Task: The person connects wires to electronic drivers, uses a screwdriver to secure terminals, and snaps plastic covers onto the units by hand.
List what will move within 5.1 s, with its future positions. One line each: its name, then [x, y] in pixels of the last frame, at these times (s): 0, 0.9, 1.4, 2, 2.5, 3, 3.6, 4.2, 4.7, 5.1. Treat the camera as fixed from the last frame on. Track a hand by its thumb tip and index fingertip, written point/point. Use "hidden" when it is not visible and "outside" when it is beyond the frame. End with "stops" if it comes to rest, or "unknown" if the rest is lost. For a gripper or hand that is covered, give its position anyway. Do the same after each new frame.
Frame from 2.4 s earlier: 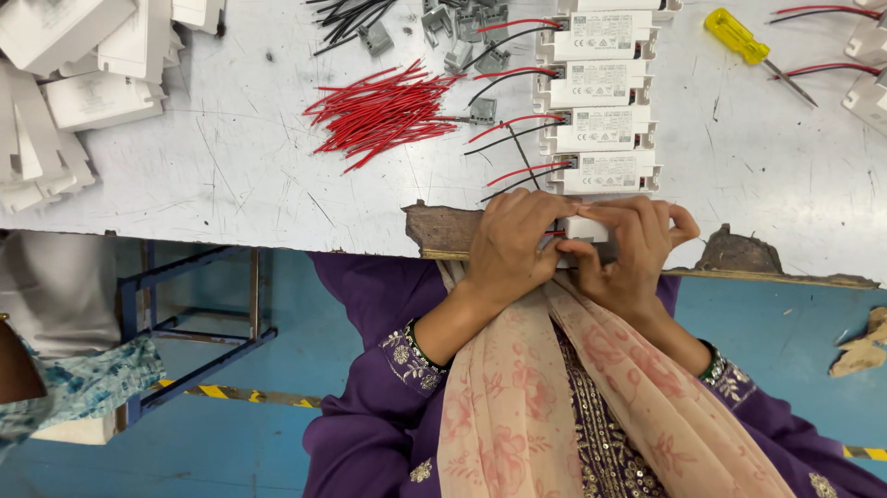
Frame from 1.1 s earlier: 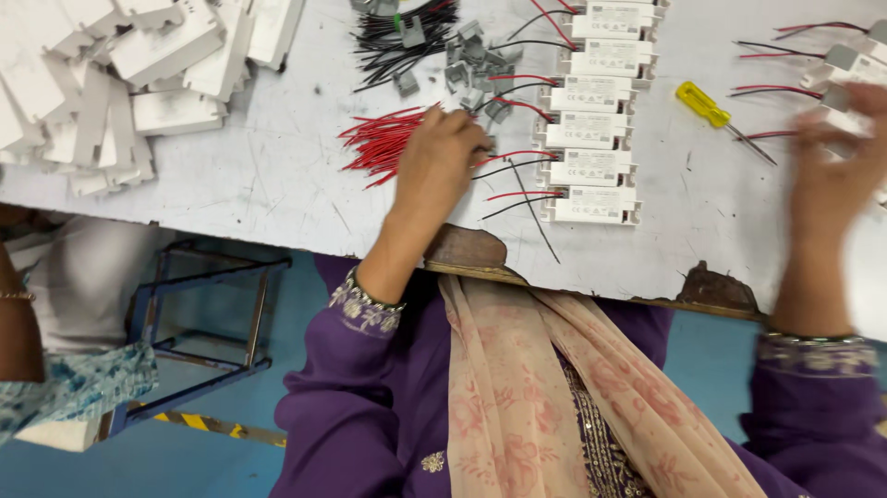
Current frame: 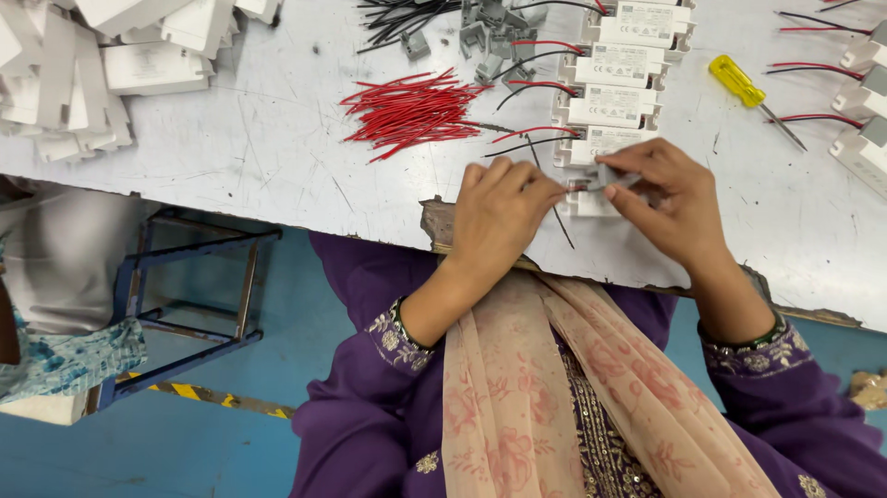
white LED driver with wires: [610, 198] [616, 217] [622, 218] [609, 206] [615, 210] [614, 212] [802, 197] outside hidden hidden
grey plastic terminal cover: [607, 176] [597, 222] [593, 218] [582, 216] [589, 222] [589, 229] [763, 199] outside hidden hidden
grey plastic terminal cover: hidden hidden hidden hidden hidden hidden hidden [477, 56] [617, 213] [600, 148]
left hand: [563, 198]/[559, 188] [570, 219]/[564, 212] [571, 217]/[563, 214] [580, 231]/[577, 179] [579, 224]/[580, 187] [574, 219]/[584, 190] [489, 110]/[485, 91] [488, 90]/[476, 48] [610, 223]/[610, 165] [563, 152]/[562, 131]
right hand: [606, 194]/[601, 159] [597, 232]/[590, 201] [591, 229]/[592, 204] [586, 230]/[587, 186] [570, 228]/[590, 192] [572, 214]/[598, 197] unknown

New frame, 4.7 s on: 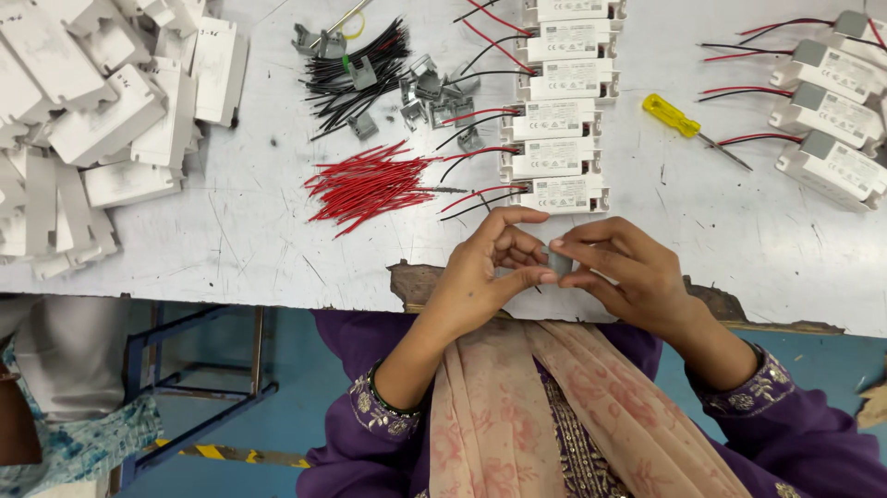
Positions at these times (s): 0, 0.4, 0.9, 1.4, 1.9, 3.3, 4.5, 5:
white LED driver with wires: [560, 195] [549, 202] [555, 212] [555, 218] [551, 212] [649, 188] hidden hidden
white LED driver with wires: [557, 158] [557, 158] [557, 158] [557, 158] [557, 158] [557, 158] [557, 158] [563, 227]
white LED driver with wires: [557, 119] [557, 119] [557, 119] [557, 119] [557, 119] [557, 119] [557, 119] [559, 187]
white LED driver with wires: [571, 79] [571, 79] [571, 79] [571, 79] [571, 79] [571, 79] [571, 79] [571, 147]
white LED driver with wires: [571, 40] [571, 40] [571, 40] [571, 40] [571, 40] [571, 40] [571, 40] [563, 113]
white LED driver with wires: [574, 7] [574, 7] hidden hidden hidden hidden hidden [565, 76]
grey plastic terminal cover: [559, 260] [537, 198] [529, 208] [521, 218] [524, 224] [623, 185] hidden hidden
grey plastic terminal cover: hidden hidden hidden hidden hidden hidden [443, 175] [446, 205]
left hand: [552, 272]/[545, 216] [502, 208]/[496, 190] [499, 223]/[498, 213] [502, 225]/[498, 217] [504, 230]/[499, 218] [542, 229]/[530, 202] [456, 179]/[447, 159] [422, 209]/[429, 186]
right hand: [563, 274]/[556, 241] [545, 215]/[538, 181] [534, 218]/[518, 193] [526, 225]/[517, 207] [526, 238]/[523, 195] [634, 194]/[649, 164] unknown

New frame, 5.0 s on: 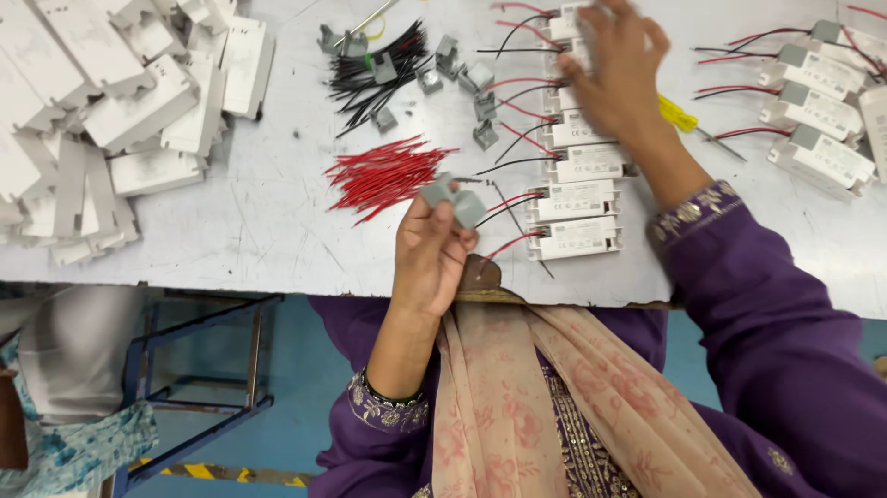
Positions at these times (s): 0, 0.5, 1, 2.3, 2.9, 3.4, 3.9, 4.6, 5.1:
white LED driver with wires: [577, 238] [576, 250] [576, 250] [574, 247] [572, 251] [560, 242] [561, 246] [567, 253] [592, 241]
white LED driver with wires: [589, 58] [602, 71] stops
white LED driver with wires: [585, 22] [591, 40] stops
grey plastic terminal cover: [468, 209] [542, 242] [552, 244] [554, 240] [549, 247] [535, 236] [539, 253] [547, 261] [565, 253]
grey plastic terminal cover: [438, 192] [518, 225] [527, 225] hidden hidden hidden hidden hidden [514, 259]
left hand: [446, 211]/[453, 191] [524, 239]/[526, 227] [532, 238]/[538, 225] [524, 240]/[522, 225] [514, 251]/[509, 245] [516, 240]/[513, 235] [538, 270]/[521, 224] [530, 266]/[532, 236] [547, 257]/[538, 228]
right hand: [569, 56]/[587, 11] [530, 261]/[539, 223] [556, 253]/[570, 238] [552, 256]/[546, 224] [545, 261]/[539, 235] [537, 259]/[533, 218] [539, 266]/[529, 222] [530, 260]/[545, 236] [563, 249]/[584, 225]

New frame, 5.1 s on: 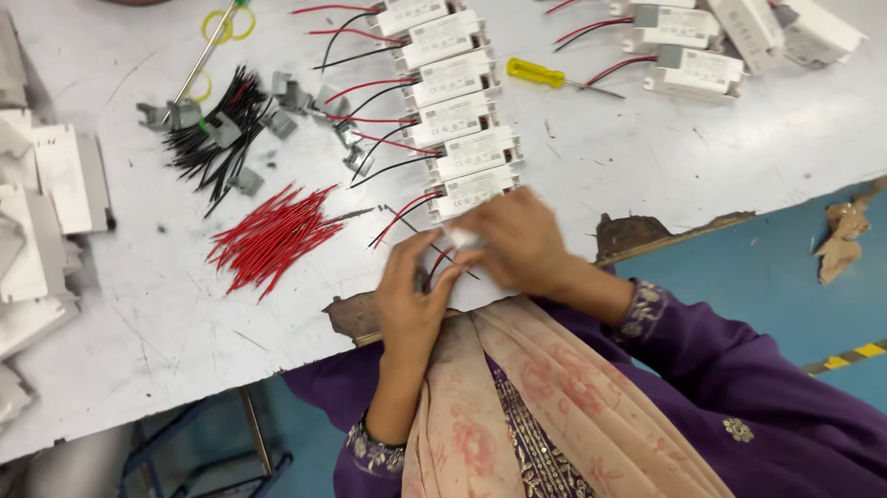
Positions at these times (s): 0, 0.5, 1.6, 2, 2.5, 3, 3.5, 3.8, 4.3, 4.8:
white LED driver with wires: [474, 191] [474, 191] [449, 196] [458, 210] [452, 216] [455, 223] [449, 212] [462, 216] stops
grey plastic terminal cover: [420, 279] [421, 266] [480, 159] [463, 166] [430, 219] [437, 225] [434, 207] [449, 224] [456, 237] [450, 230]
left hand: [453, 262]/[430, 237] [366, 255]/[418, 224] [419, 210]/[410, 189] [426, 229]/[424, 217] [415, 241]/[407, 232] [420, 241]/[412, 236] [413, 233]/[411, 231] [451, 251]/[416, 217] [456, 239]/[435, 217] [455, 236]/[433, 216]

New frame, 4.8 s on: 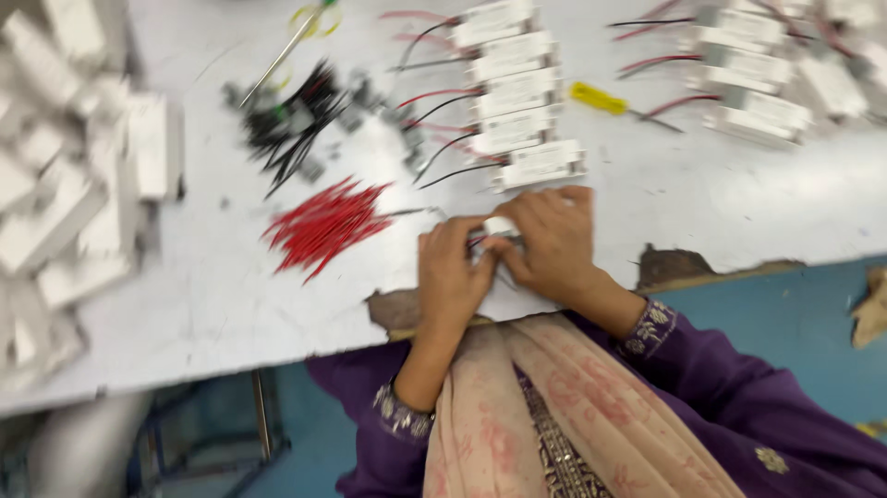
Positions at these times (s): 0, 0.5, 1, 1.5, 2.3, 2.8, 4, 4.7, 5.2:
white LED driver with wires: [520, 230] [772, 103] outside [809, 5] hidden hidden hidden hidden hidden
white LED driver with wires: [541, 163] [541, 163] [541, 163] [541, 163] [541, 163] [531, 156] [533, 238] stops
grey plastic terminal cover: hidden hidden hidden [388, 117] [491, 256] [578, 170] [480, 260] [473, 263] [482, 259]
left hand: [498, 247]/[481, 225] [459, 207]/[457, 190] [348, 182]/[342, 171] [405, 110]/[392, 88] [484, 219]/[479, 179] [523, 168]/[519, 144] [485, 258]/[477, 252] [486, 258]/[479, 251] [491, 262]/[480, 257]
right hand: [483, 244]/[496, 212] [664, 105]/[711, 52] [746, 24]/outside [589, 192]/[585, 173] [497, 237]/[487, 207] [601, 145]/[583, 136] [509, 259]/[489, 231] [511, 262]/[489, 240] [510, 262]/[499, 241]

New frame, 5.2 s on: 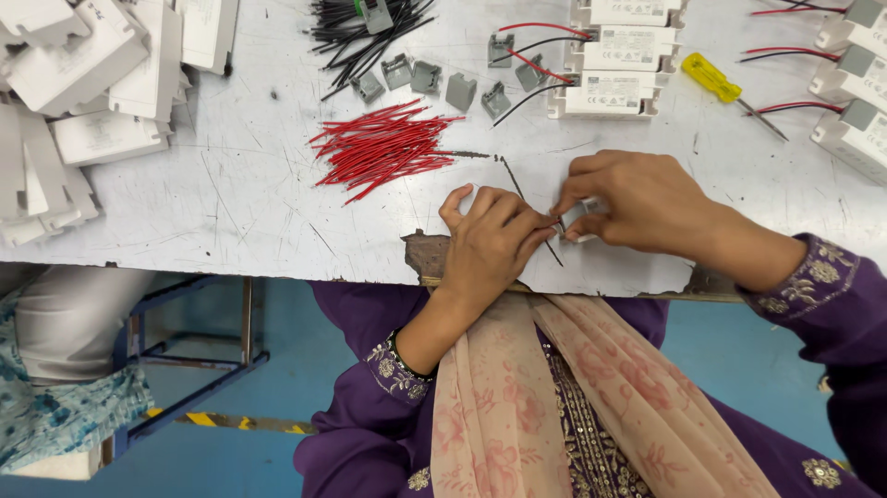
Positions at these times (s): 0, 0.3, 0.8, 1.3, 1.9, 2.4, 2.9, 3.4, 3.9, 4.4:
white LED driver with wires: [603, 219] [605, 226] [628, 199] [640, 182] [842, 128] outside stops
white LED driver with wires: [604, 94] [604, 94] [604, 94] [604, 94] [604, 94] [604, 94] [602, 103] [625, 193] [625, 193] [619, 205]
white LED driver with wires: [624, 48] [624, 48] [624, 48] [624, 48] [624, 48] [624, 48] [625, 64] [655, 163] stops
white LED driver with wires: [631, 10] [631, 10] [631, 10] [631, 10] [631, 10] [631, 10] [634, 19] [669, 121] stops
white LED driver with wires: outside outside outside outside outside outside outside [659, 75] stops
grey plastic terminal cover: [574, 217] [586, 236] [627, 214] [638, 176] [816, 127] outside stops
grey plastic terminal cover: hidden hidden hidden hidden hidden hidden [480, 90] [564, 173] [595, 192] [625, 162]
left hand: [551, 233]/[540, 225] [553, 218]/[548, 211] [588, 209]/[572, 165] [584, 205]/[570, 182] [577, 205]/[558, 161] [493, 108]/[488, 72] [491, 83]/[490, 65] [563, 166]/[561, 151] [587, 192]/[598, 173] [590, 189]/[596, 175]
right hand: [571, 238]/[563, 214] [573, 234]/[570, 192] [578, 204]/[586, 165] [568, 201]/[591, 180] [748, 117]/[758, 102] [658, 99]/[682, 49] [557, 66]/outside [618, 175]/[635, 126] [621, 178]/[588, 165] [634, 178]/[632, 142]

